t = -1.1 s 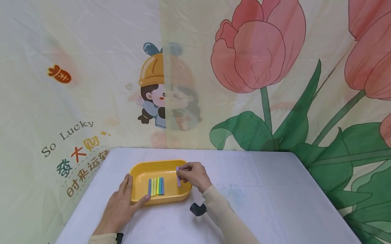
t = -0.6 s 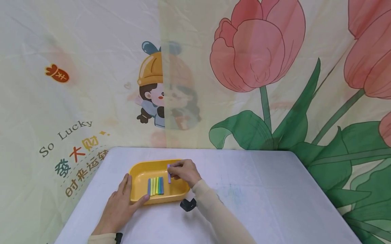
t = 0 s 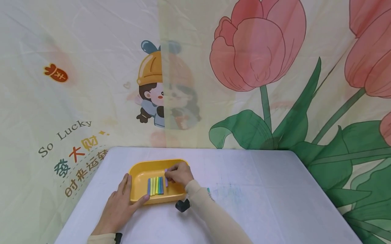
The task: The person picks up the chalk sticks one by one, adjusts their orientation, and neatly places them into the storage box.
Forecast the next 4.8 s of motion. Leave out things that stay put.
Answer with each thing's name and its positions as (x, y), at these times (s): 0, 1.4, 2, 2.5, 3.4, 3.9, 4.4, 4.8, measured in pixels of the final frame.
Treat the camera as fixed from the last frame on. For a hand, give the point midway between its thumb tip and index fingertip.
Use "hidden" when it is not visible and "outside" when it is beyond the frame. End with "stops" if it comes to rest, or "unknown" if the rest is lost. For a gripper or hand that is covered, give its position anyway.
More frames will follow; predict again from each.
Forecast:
right hand: (164, 175) (162, 181) (164, 180) (172, 181) (203, 183) (208, 194) stops

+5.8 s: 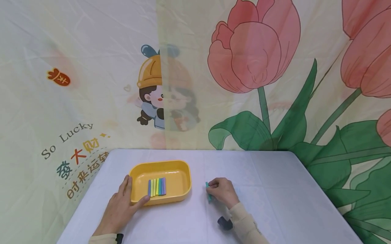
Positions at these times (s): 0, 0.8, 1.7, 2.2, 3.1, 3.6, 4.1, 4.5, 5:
teal chalk stick: (208, 192) (197, 191) (184, 182) (176, 177) (170, 176) (168, 180) (168, 185) stops
right hand: (207, 190) (195, 189) (182, 179) (173, 174) (168, 174) (166, 178) (165, 183) (164, 184) (165, 175)

